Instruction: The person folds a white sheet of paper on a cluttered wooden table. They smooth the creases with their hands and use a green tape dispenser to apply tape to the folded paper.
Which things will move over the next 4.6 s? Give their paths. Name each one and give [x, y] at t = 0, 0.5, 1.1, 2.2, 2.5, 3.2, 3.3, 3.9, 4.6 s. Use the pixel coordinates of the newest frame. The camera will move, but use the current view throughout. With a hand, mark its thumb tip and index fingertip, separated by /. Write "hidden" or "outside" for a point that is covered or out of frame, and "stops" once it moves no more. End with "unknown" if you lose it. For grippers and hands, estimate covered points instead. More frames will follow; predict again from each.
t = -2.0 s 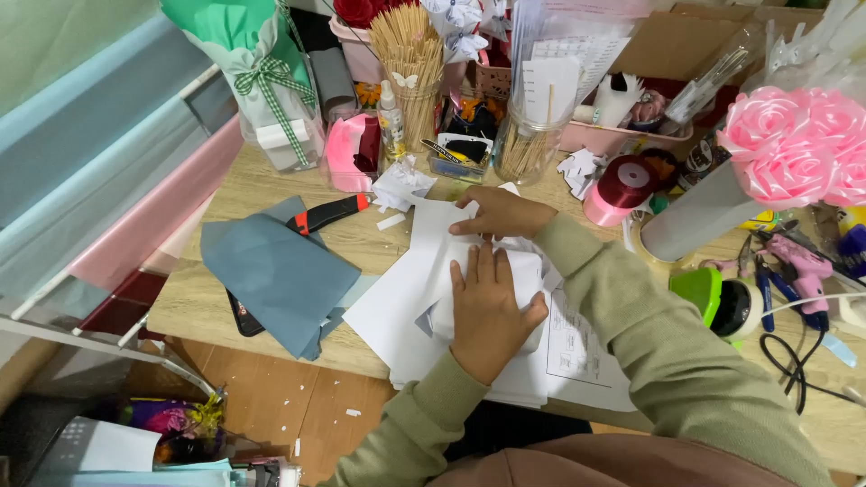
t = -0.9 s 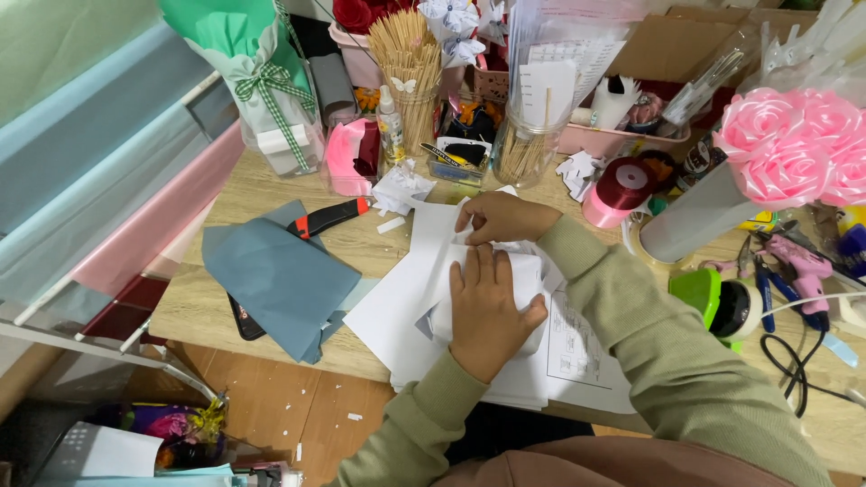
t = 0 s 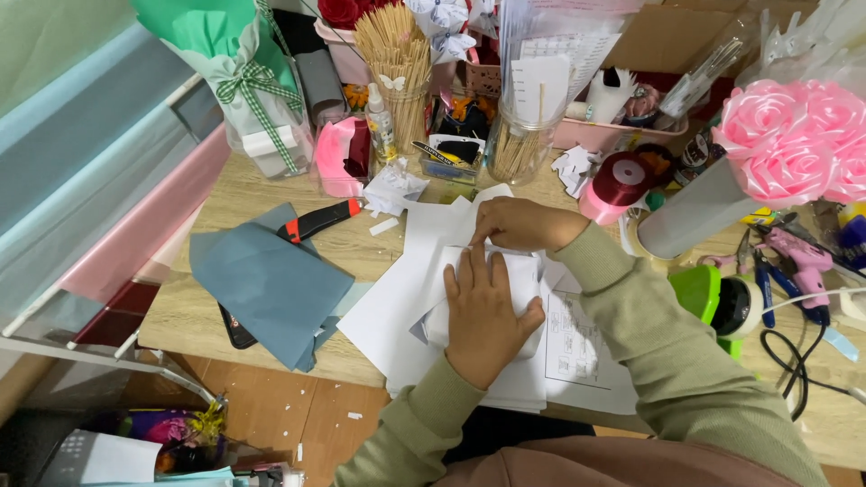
right hand: [493, 237]/[476, 254] [487, 179]/[494, 176] [497, 189]/[504, 184] [471, 221]/[454, 237] [490, 226]/[451, 240] [502, 181]/[505, 181] [486, 185]/[503, 185] [480, 197]/[480, 181] [480, 220]/[477, 213]

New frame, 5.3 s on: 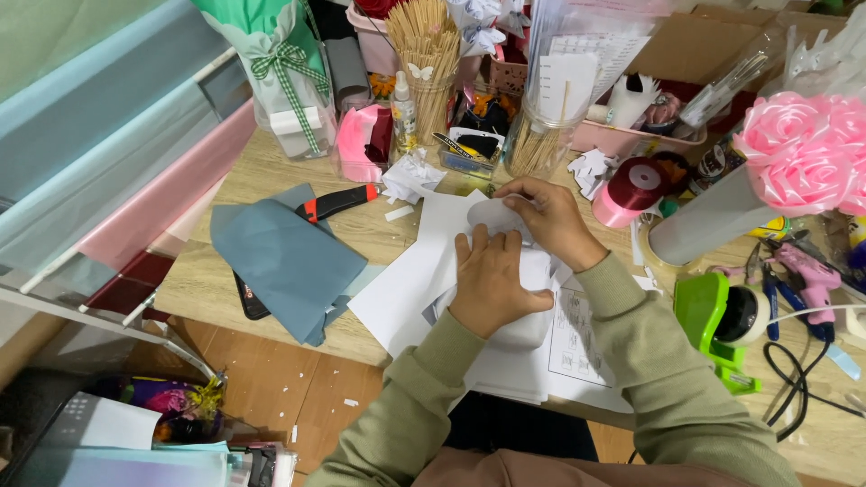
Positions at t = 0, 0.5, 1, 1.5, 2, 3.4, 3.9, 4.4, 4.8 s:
white printed sheet of paper: [503, 250] [504, 245] [509, 246] [494, 260] [470, 279] [483, 292] [485, 296] [493, 292] [496, 292]
left hand: [555, 296]/[514, 249] [556, 293]/[513, 240] [558, 296]/[522, 251] [549, 295]/[523, 251] [550, 299]/[513, 266] [460, 236]/[470, 228] [476, 251]/[469, 220] [475, 250]/[472, 215] [475, 254]/[479, 209]
right hand: [504, 199]/[495, 193] [506, 196]/[498, 191] [507, 197]/[498, 192] [512, 215]/[500, 212] [502, 249]/[488, 238] [504, 252]/[491, 233] [518, 254]/[502, 242] [520, 226]/[506, 222] [469, 249]/[468, 235]

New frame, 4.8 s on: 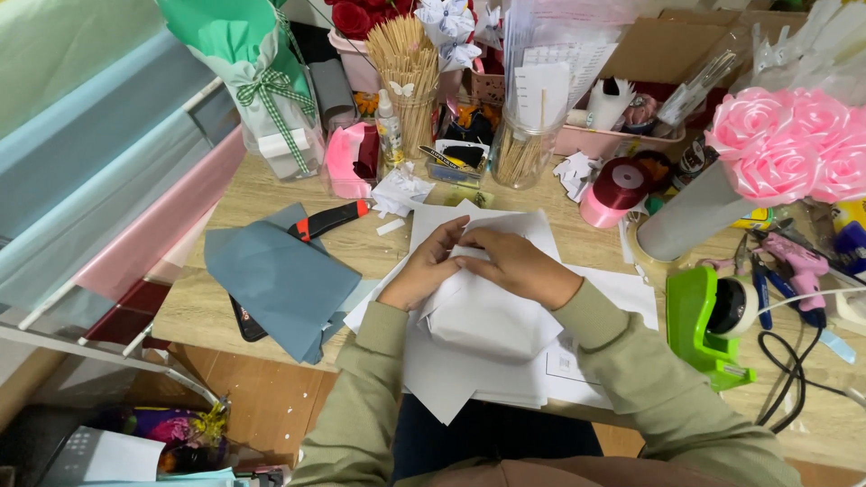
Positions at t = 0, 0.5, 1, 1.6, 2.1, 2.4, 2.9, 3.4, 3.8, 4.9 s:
white printed sheet of paper: [487, 298] [486, 297] [486, 298] [479, 307] [497, 316] [508, 314] [520, 314] [495, 300] [509, 287] [493, 327]
left hand: [465, 261]/[466, 217] [465, 258]/[471, 228] [464, 258]/[466, 240] [458, 263]/[472, 260] [483, 302]/[467, 241] [479, 300]/[483, 264] [498, 305]/[494, 282] [533, 328]/[511, 276] [479, 324]/[443, 280] [440, 386]/[428, 316]
right hand: [456, 257]/[455, 243] [462, 268]/[463, 247] [490, 250]/[499, 249] [489, 296]/[483, 290] [494, 300]/[480, 288] [505, 307]/[489, 304] [581, 325]/[591, 292] [557, 311]/[563, 271] [601, 313]/[602, 278] [541, 387]/[532, 329]

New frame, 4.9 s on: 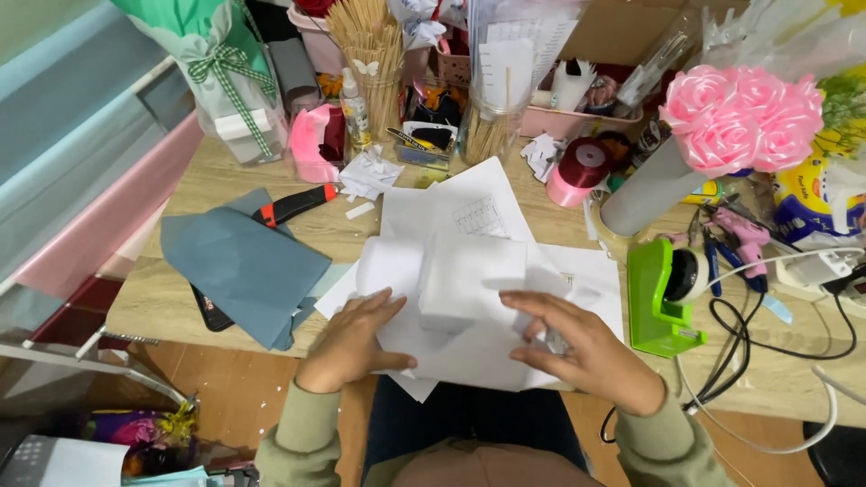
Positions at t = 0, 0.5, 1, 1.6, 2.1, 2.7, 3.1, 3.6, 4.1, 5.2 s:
white printed sheet of paper: [467, 304] [476, 346] [470, 346] [460, 299] [428, 285] [438, 298] [436, 298] [438, 284] [443, 247] [443, 240]
white foam block: [474, 280] [474, 280] [472, 285] [554, 234] [590, 201] [452, 285] [451, 282] [452, 282] [451, 275] [451, 268]
left hand: [415, 366]/[403, 298] [429, 379]/[419, 331] [406, 393]/[431, 390] [393, 333]/[396, 345] [350, 272]/[351, 283] [358, 319]/[364, 311] [413, 405]/[410, 392] [432, 366]/[434, 372] [441, 311]/[429, 319] [433, 301]/[434, 298]
right hand: [514, 359]/[504, 302] [556, 357]/[545, 331] [498, 349]/[485, 250] [572, 293]/[596, 188] [601, 270]/[637, 174] [483, 342]/[459, 259] [481, 336]/[457, 264] [482, 334]/[459, 266] [491, 322]/[466, 277] [462, 337]/[449, 312]

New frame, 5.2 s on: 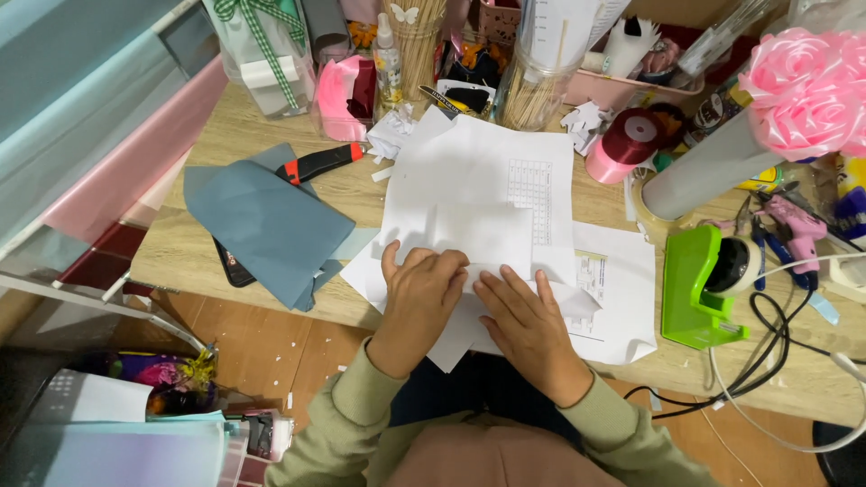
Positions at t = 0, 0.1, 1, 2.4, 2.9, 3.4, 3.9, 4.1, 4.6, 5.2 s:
white printed sheet of paper: [474, 210] [476, 209] [478, 219] [470, 219] [467, 222] [473, 217] [477, 221] [474, 211] [478, 216] [486, 250]
left hand: [460, 273]/[463, 271] [466, 281]/[479, 273] [521, 330]/[506, 286] [443, 339]/[410, 308] [471, 308]/[468, 282] [456, 306]/[473, 289] [439, 309]/[483, 289] [443, 309]/[482, 287] [448, 298]/[479, 287] [467, 292]/[478, 287]
right hand: [486, 313]/[476, 286] [488, 315]/[479, 286] [582, 306]/[584, 319] [475, 318]/[463, 286] [478, 316]/[466, 290] [487, 317]/[474, 307] [508, 152]/[498, 123] [491, 135]/[486, 107] [495, 125]/[508, 125] [488, 259]/[486, 256]

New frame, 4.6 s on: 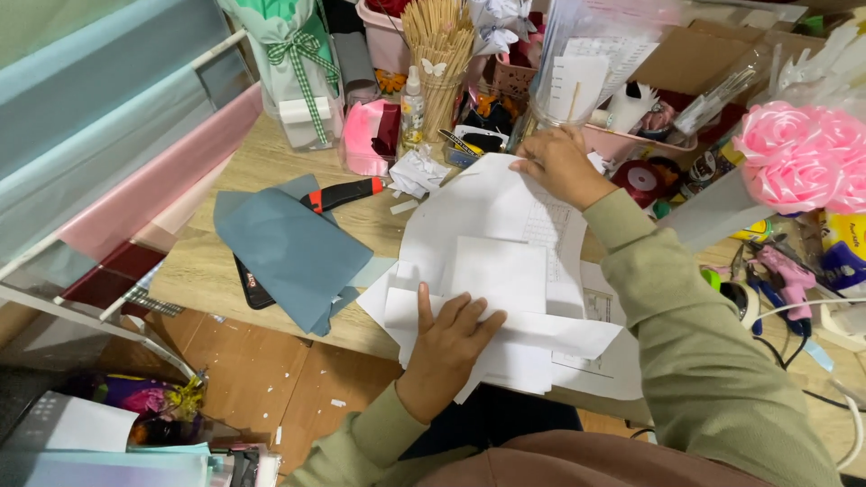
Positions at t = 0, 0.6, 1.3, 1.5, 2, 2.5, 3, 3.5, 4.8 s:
white printed sheet of paper: [492, 250] [503, 285] [503, 281] [501, 280] [500, 277] [498, 274] [501, 271] [501, 282] [505, 284]
left hand: [466, 326]/[497, 316] [485, 321]/[497, 316] [493, 318]/[491, 314] [495, 316]/[492, 311] [494, 318]/[493, 312] [492, 316]/[491, 309] [491, 312]/[486, 301] [485, 319]/[485, 318] [490, 317]/[485, 314]
right hand: [511, 167]/[524, 168] [508, 289]/[506, 286] [493, 296]/[502, 296] [491, 293]/[500, 295] [486, 297]/[495, 297] [488, 293]/[494, 297] [493, 299]/[493, 295] [551, 307]/[533, 284] [500, 331]/[489, 299]

